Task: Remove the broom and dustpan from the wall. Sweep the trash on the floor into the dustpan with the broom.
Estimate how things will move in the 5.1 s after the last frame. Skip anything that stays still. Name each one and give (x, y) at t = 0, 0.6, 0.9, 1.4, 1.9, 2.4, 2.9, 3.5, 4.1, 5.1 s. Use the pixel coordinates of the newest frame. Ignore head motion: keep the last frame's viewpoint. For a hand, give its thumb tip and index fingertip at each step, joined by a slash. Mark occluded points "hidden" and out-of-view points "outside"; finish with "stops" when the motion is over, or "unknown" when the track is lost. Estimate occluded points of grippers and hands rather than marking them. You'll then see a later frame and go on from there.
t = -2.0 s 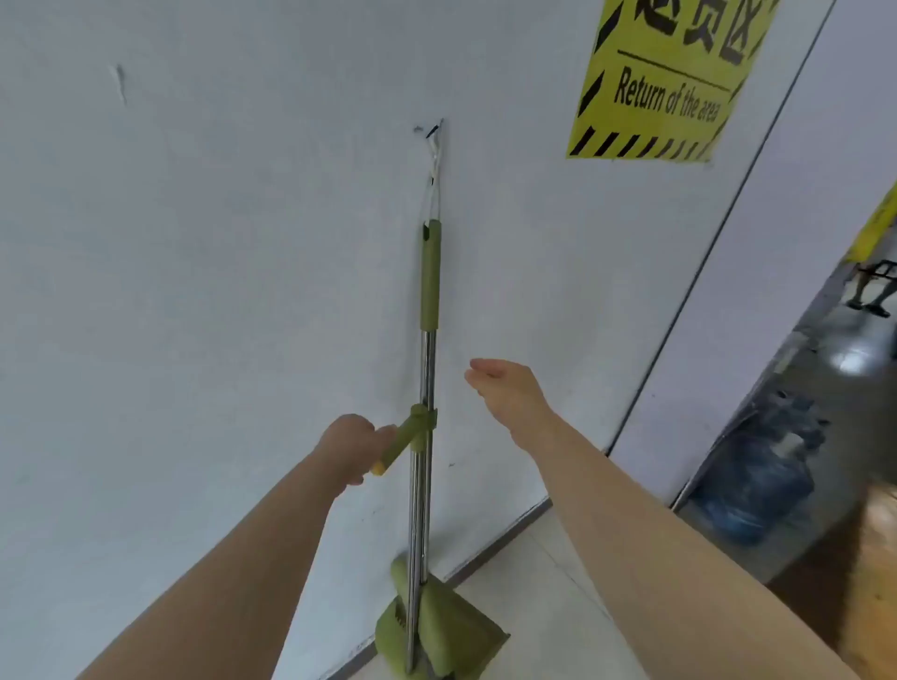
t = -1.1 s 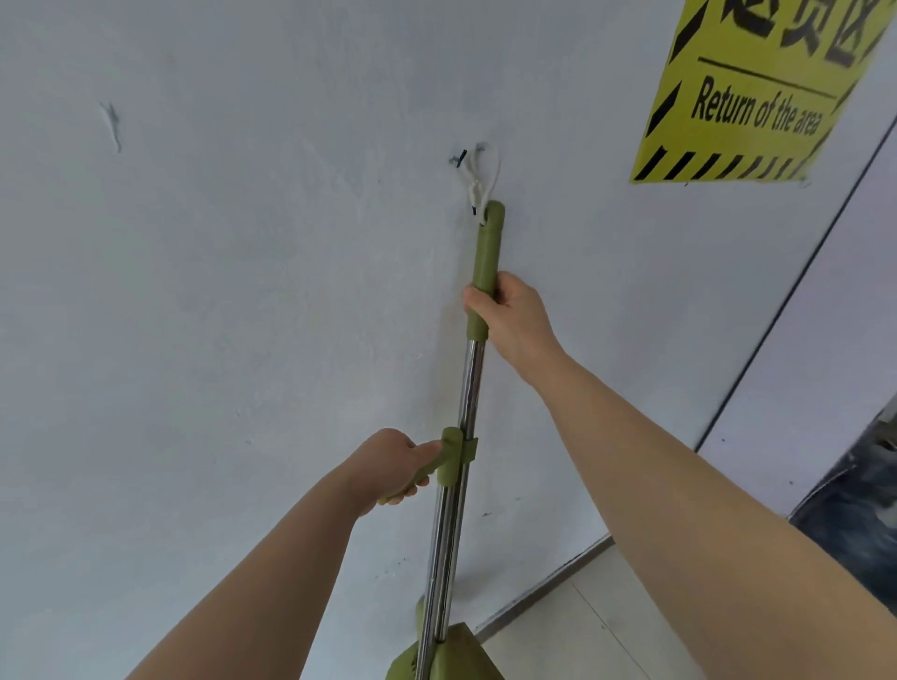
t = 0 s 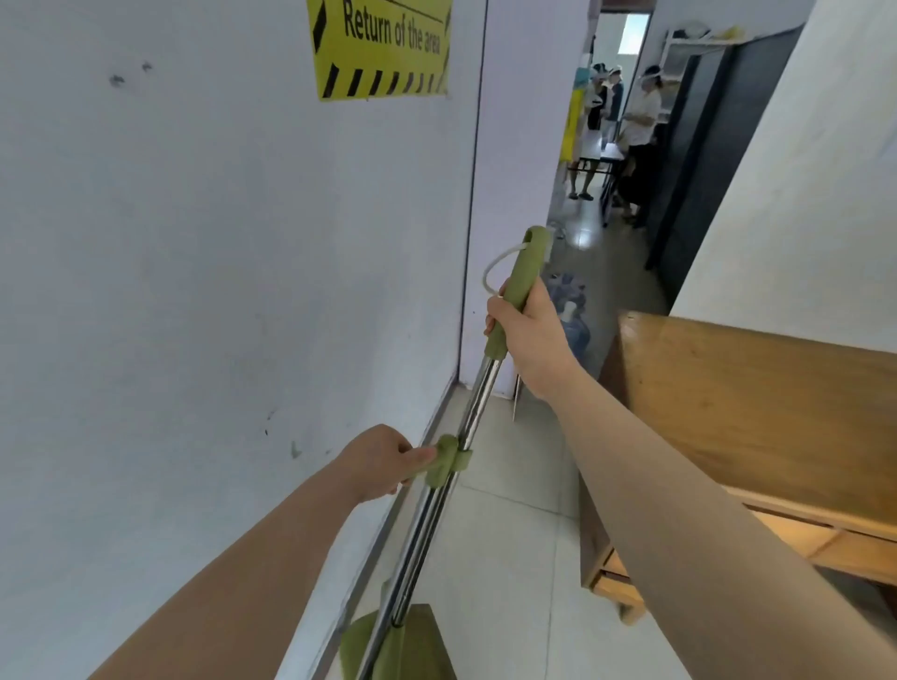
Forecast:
green broom with metal pole: (465, 432) (616, 544) (620, 556) (599, 601) outside outside outside outside outside outside
green long-handled dustpan: (385, 624) (511, 618) (503, 587) (467, 552) (478, 574) outside outside outside outside outside
left hand: (436, 445)/(405, 479) (544, 490)/(514, 510) (550, 491)/(526, 510) (569, 502)/(536, 497) (595, 550)/(561, 540) outside outside outside outside outside
right hand: (494, 305)/(500, 296) (666, 418)/(671, 415) (666, 453)/(672, 466) (668, 606)/(668, 595) outside outside outside outside outside outside

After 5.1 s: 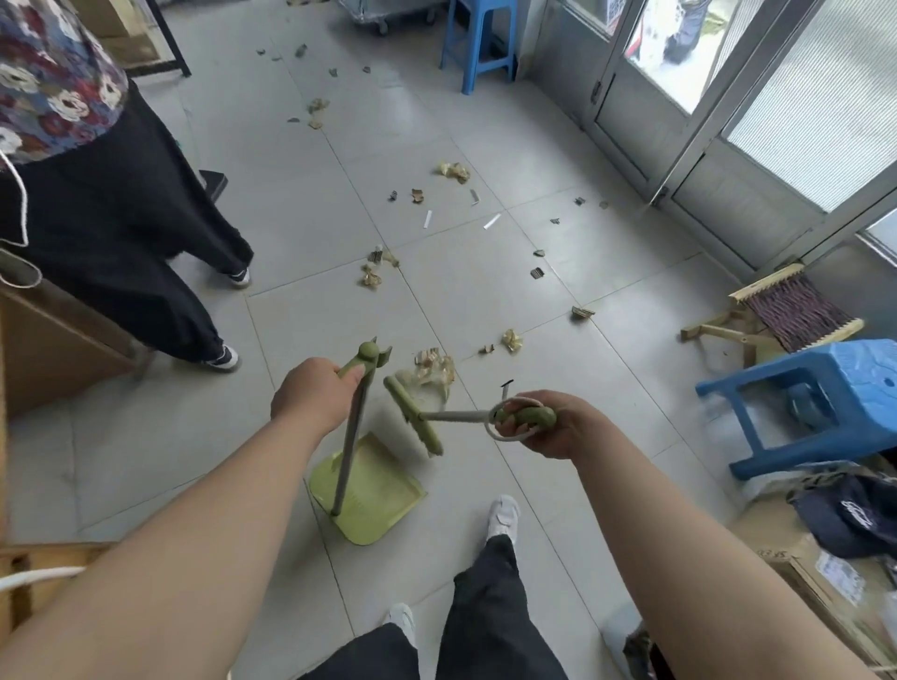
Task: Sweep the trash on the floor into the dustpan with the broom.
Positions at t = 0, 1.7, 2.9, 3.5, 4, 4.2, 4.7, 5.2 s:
green broom with metal pole: (455, 416) (559, 246) (672, 213) (629, 150) (632, 140) (588, 138) (581, 91) (663, 87)
green long-handled dustpan: (357, 477) (460, 243) (559, 174) (575, 149) (542, 112) (524, 99) (515, 71) (578, 57)
dark striped tape scrap: (582, 313) (582, 313) (582, 313) (573, 205) (551, 186) (551, 186) (551, 186) hidden
left hand: (357, 361)/(342, 398) (460, 172)/(446, 195) (566, 112)/(545, 135) (572, 89)/(553, 112) (543, 53)/(526, 75) (526, 40)/(506, 62) (525, 25)/(512, 33) (575, 12)/(566, 27)
right hand: (502, 415)/(493, 417) (577, 226)/(583, 216) (689, 207)/(691, 199) (651, 152)/(654, 144) (639, 137)/(642, 127) (593, 121)/(592, 125) (608, 96)/(607, 89) (674, 86)/(674, 79)

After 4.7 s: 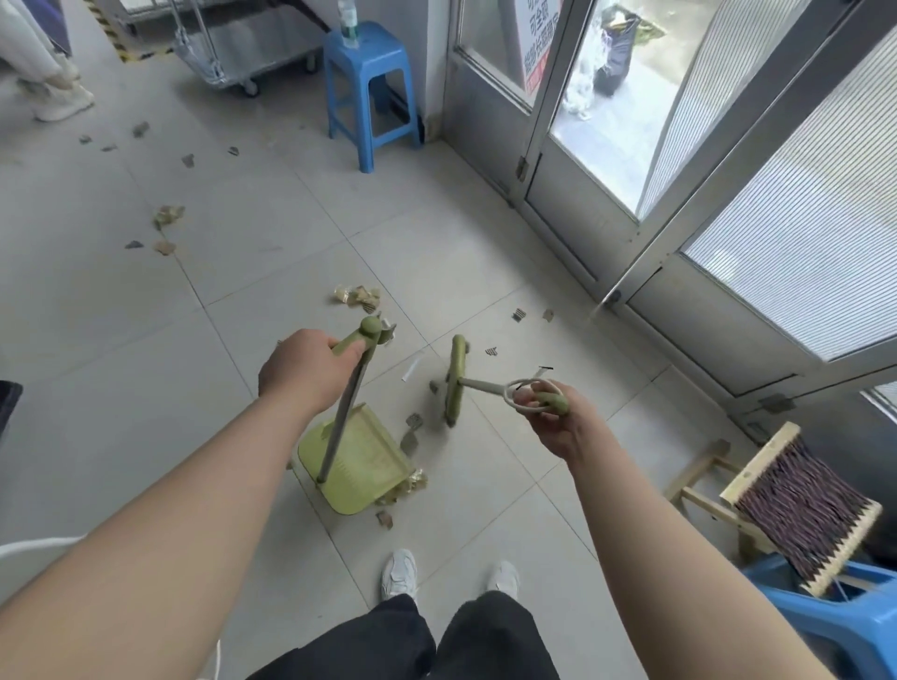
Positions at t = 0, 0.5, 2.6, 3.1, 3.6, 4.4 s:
green broom with metal pole: (484, 387) (613, 332) hidden (438, 455) (357, 500) (190, 564)
green long-handled dustpan: (348, 449) (468, 354) (317, 520) (277, 616) outside outside
clump of crumpled tape scraps: (402, 487) (402, 487) (402, 487) (402, 487) (333, 511) (240, 581)
left hand: (359, 334)/(332, 367) (454, 264)/(441, 298) (246, 431)/(248, 478) (202, 521)/(174, 590) (133, 633)/outside outside
right hand: (530, 397)/(526, 386) (629, 330)/(629, 322) unknown

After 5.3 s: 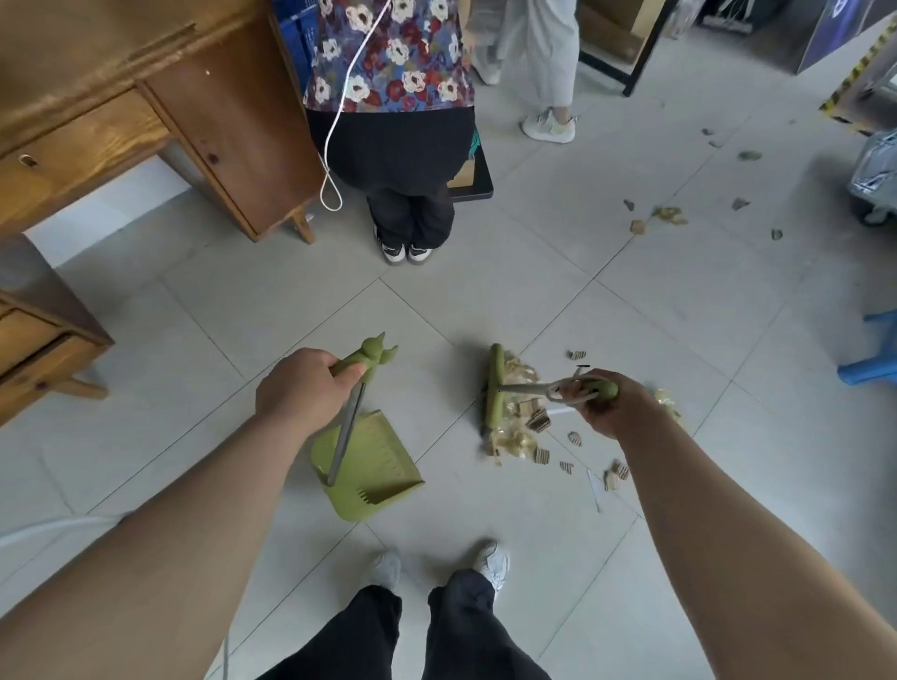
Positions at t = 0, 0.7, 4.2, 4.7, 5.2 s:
green broom with metal pole: (527, 390) (601, 456) hidden outside outside
green long-handled dustpan: (355, 456) (463, 451) (858, 316) outside outside
clump of crumpled tape scraps: (521, 418) (603, 351) stops
left hand: (357, 356)/(341, 380) (485, 344)/(464, 363) outside/(876, 252) outside outside
right hand: (575, 385)/(574, 382) (670, 454)/(664, 448) unknown

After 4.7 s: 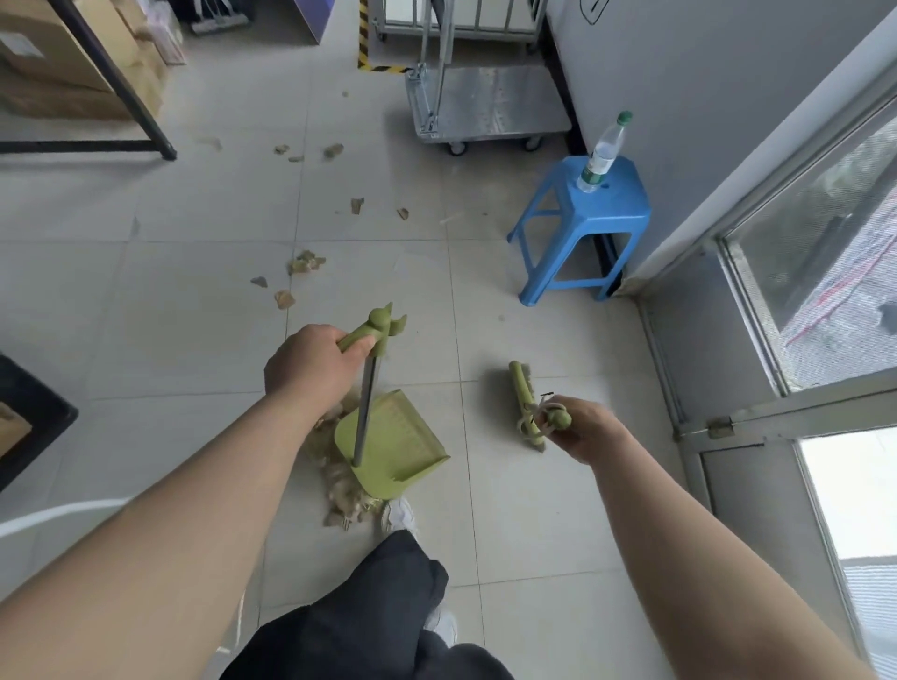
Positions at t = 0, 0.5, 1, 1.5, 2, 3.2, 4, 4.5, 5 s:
green broom with metal pole: (533, 412) (516, 303) (516, 225) (497, 169) (503, 117) (454, 52) (422, 127) (447, 141) (407, 147)
green long-handled dustpan: (378, 435) (376, 327) (413, 260) (424, 231) (396, 154) (386, 84) (414, 167) (423, 216) (420, 208)
left hand: (363, 329)/(345, 359) (381, 243)/(360, 273) (379, 187)/(368, 214) (377, 154)/(366, 180) (359, 93)/(351, 121) (344, 43)/(347, 68) (348, 134)/(365, 159) (360, 190)/(380, 206) (347, 174)/(368, 198)
right hand: (544, 412)/(543, 409) (552, 314)/(551, 310) (516, 236)/(518, 234) (519, 165)/(513, 164) (514, 108)/(513, 102) (459, 48)/(459, 43) (438, 122)/(438, 121) (448, 137)/(447, 133) (419, 131)/(417, 126)

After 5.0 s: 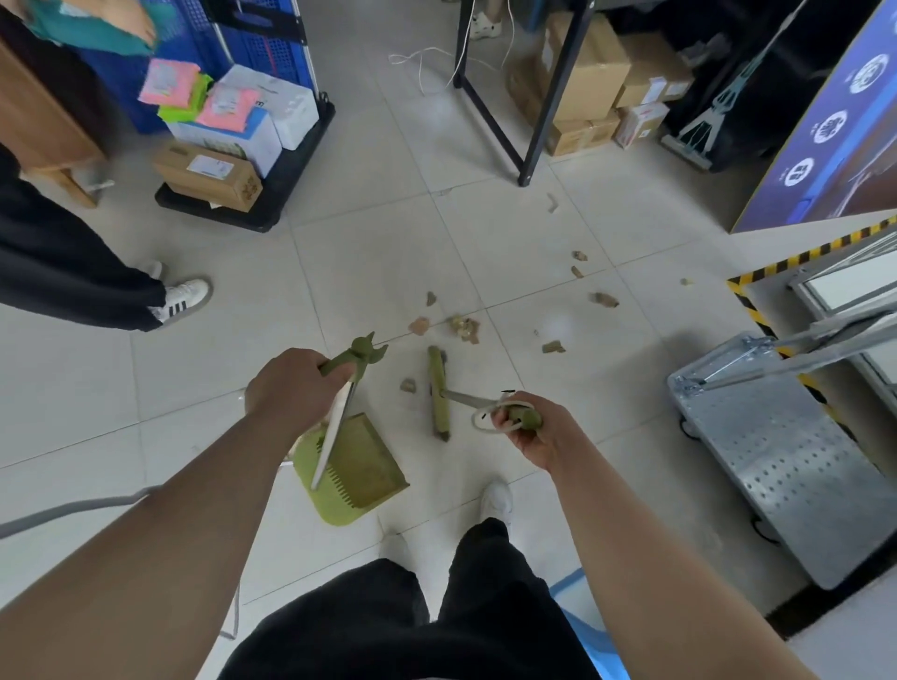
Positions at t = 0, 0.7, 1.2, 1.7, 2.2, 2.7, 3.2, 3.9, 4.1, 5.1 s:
green broom with metal pole: (469, 401) (661, 302) (652, 255) (714, 229) (684, 187) (790, 179) (799, 180) (707, 161) (681, 173) (657, 161)
green long-handled dustpan: (343, 457) (528, 313) (578, 279) (608, 197) (612, 153) (670, 137) (703, 141) (648, 170) (630, 195) (625, 209)
left hand: (348, 357)/(326, 393) (518, 250)/(501, 275) (566, 199)/(555, 225) (604, 142)/(592, 158) (629, 101)/(610, 118) (681, 88)/(665, 101) (695, 92)/(681, 111) (628, 119)/(619, 144) (603, 141)/(598, 166) (583, 151)/(597, 169)
right hand: (501, 407)/(503, 402) (667, 302)/(668, 301) (689, 258)/(690, 256) (721, 232)/(719, 231) (709, 193)/(707, 194) (803, 185)/(806, 182) (801, 174)/(800, 174) (716, 162)/(709, 165) (694, 174)/(685, 182) (677, 152)/(678, 147)

